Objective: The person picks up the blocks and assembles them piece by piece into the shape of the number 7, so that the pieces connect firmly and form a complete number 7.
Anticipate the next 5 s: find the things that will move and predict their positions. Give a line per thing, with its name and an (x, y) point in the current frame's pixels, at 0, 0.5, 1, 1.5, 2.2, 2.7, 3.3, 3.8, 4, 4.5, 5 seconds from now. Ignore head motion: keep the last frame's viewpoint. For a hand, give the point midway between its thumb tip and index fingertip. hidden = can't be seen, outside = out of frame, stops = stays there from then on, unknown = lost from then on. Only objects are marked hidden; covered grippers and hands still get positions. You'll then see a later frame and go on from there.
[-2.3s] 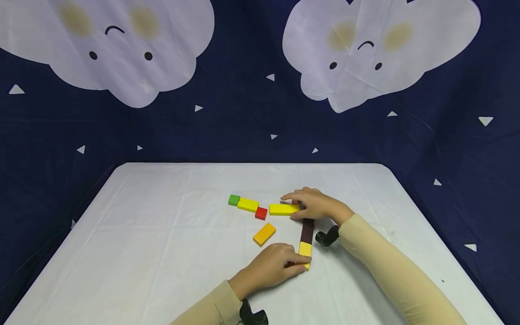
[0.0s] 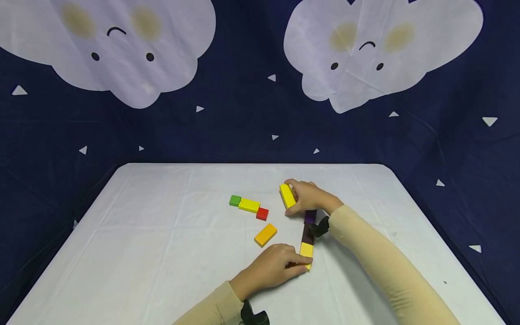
yellow rectangular block: (288, 197) (294, 189) (303, 190) (308, 191) stops
right hand: (286, 199) (293, 191) (302, 190) (306, 191) (309, 191) (309, 192) (310, 192) (309, 193) (306, 189) (284, 196) (267, 210)

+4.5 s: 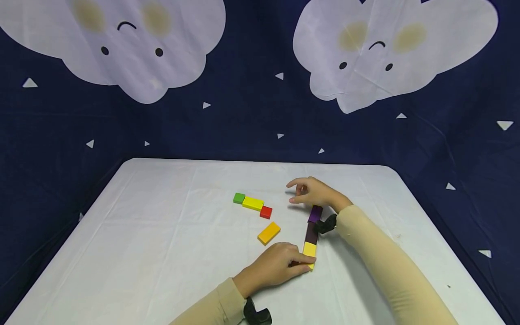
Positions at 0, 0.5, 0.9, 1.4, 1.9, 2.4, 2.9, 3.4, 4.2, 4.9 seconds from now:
red square block: (266, 212) (266, 212) (265, 212) (268, 209) (274, 201) (293, 182) (303, 179) (309, 178) stops
right hand: (288, 195) (271, 208) (267, 214) (269, 212) (274, 202) (294, 183) (304, 177) (309, 176) stops

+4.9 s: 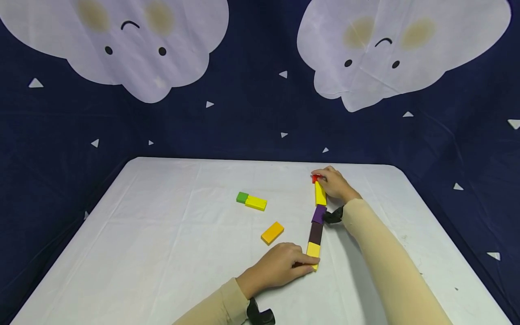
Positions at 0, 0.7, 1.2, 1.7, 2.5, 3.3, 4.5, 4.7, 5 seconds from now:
orange rectangular block: (272, 233) (272, 233) (272, 233) (272, 233) (277, 227) (282, 216) (299, 180) stops
right hand: (316, 176) (302, 192) (282, 217) (278, 224) (282, 225) (284, 217) (302, 180) stops

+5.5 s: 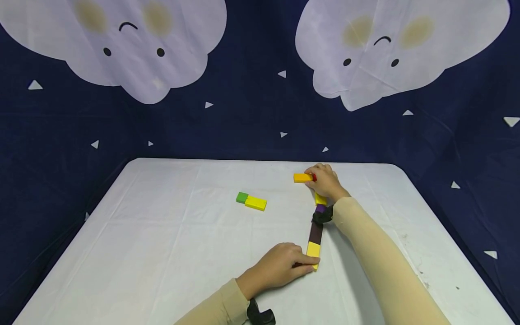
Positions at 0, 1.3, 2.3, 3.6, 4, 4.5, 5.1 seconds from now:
yellow rectangular block: (256, 203) (256, 203) (256, 203) (263, 198) (275, 184) (283, 180) (285, 178)
right hand: (306, 179) (308, 176) (263, 203) (265, 200) (277, 185) (286, 179) (289, 178)

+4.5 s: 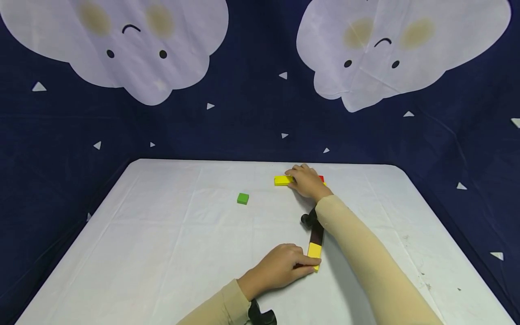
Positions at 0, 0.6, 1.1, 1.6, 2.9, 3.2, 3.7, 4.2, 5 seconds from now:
green square block: (243, 199) (243, 199) (243, 199) (243, 199) (242, 197) (243, 197) (250, 190) (264, 180) (271, 178)
right hand: (287, 180) (290, 179) (291, 178) (284, 177) (243, 198) (244, 198) (251, 191) (266, 181) (273, 178)

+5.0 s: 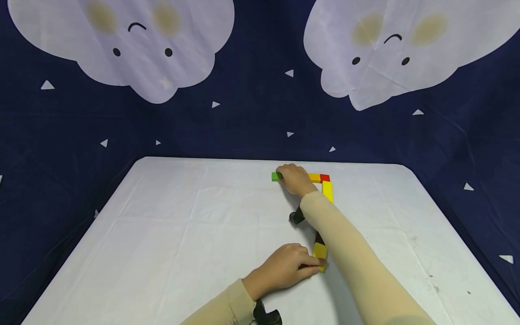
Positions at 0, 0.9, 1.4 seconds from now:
right hand: (279, 178) (281, 177) (282, 168)

